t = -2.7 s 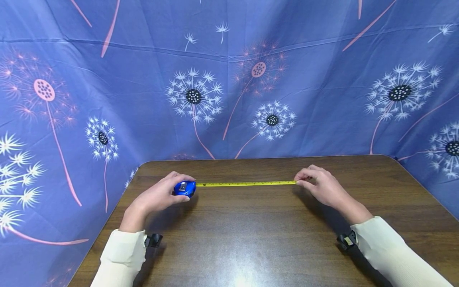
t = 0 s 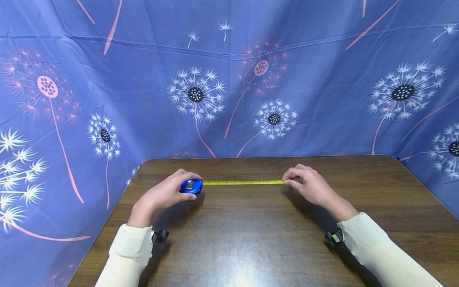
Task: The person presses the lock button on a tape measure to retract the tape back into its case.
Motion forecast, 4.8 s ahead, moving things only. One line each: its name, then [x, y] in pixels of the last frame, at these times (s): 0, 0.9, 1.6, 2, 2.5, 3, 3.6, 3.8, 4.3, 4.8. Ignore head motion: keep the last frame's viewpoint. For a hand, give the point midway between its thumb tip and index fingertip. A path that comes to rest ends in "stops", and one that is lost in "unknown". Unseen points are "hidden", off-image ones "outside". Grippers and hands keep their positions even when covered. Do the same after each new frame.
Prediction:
blue tape measure: [191, 187] [193, 186] [196, 186] [197, 186] [199, 186] [202, 186] [205, 186] stops
left hand: [202, 189] [203, 189] [206, 188] [208, 188] [209, 189] [212, 189] [215, 190] stops
right hand: [290, 183] [287, 183] [285, 183] [284, 183] [283, 183] [281, 183] [279, 183] stops

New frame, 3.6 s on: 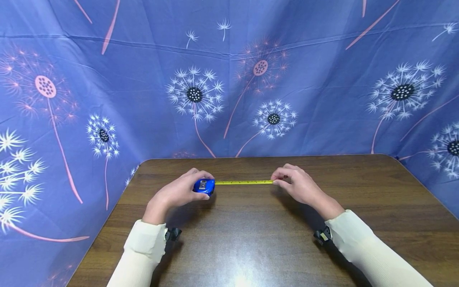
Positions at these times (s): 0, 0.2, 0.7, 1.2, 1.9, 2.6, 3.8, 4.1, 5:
blue tape measure: [204, 187] [205, 187] [207, 186] [207, 186] [209, 185] [210, 186] [212, 186] [213, 186] [216, 186]
left hand: [215, 190] [215, 190] [218, 190] [218, 190] [220, 189] [220, 190] [223, 190] stops
right hand: [279, 183] [278, 183] [275, 184] [275, 184] [272, 183] [273, 183] [268, 184] [268, 184] [264, 184]

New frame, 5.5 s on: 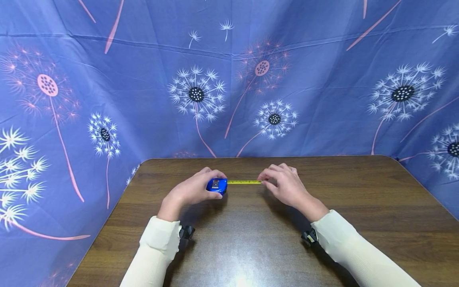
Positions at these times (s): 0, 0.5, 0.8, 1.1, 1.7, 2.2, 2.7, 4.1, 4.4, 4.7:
right hand: [266, 183] [267, 183] [267, 183] [266, 184] [264, 185] [263, 184] [262, 183] [258, 183] stops

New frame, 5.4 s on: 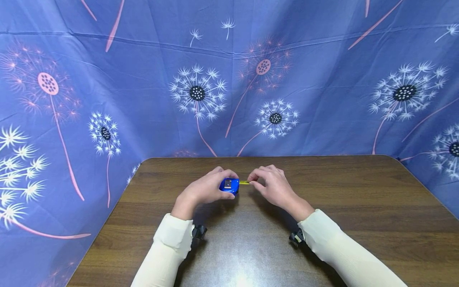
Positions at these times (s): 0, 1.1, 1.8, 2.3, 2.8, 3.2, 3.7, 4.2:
right hand: [254, 184] [253, 184] [251, 184] [251, 184] [250, 185] [252, 184] [256, 184] [265, 184]

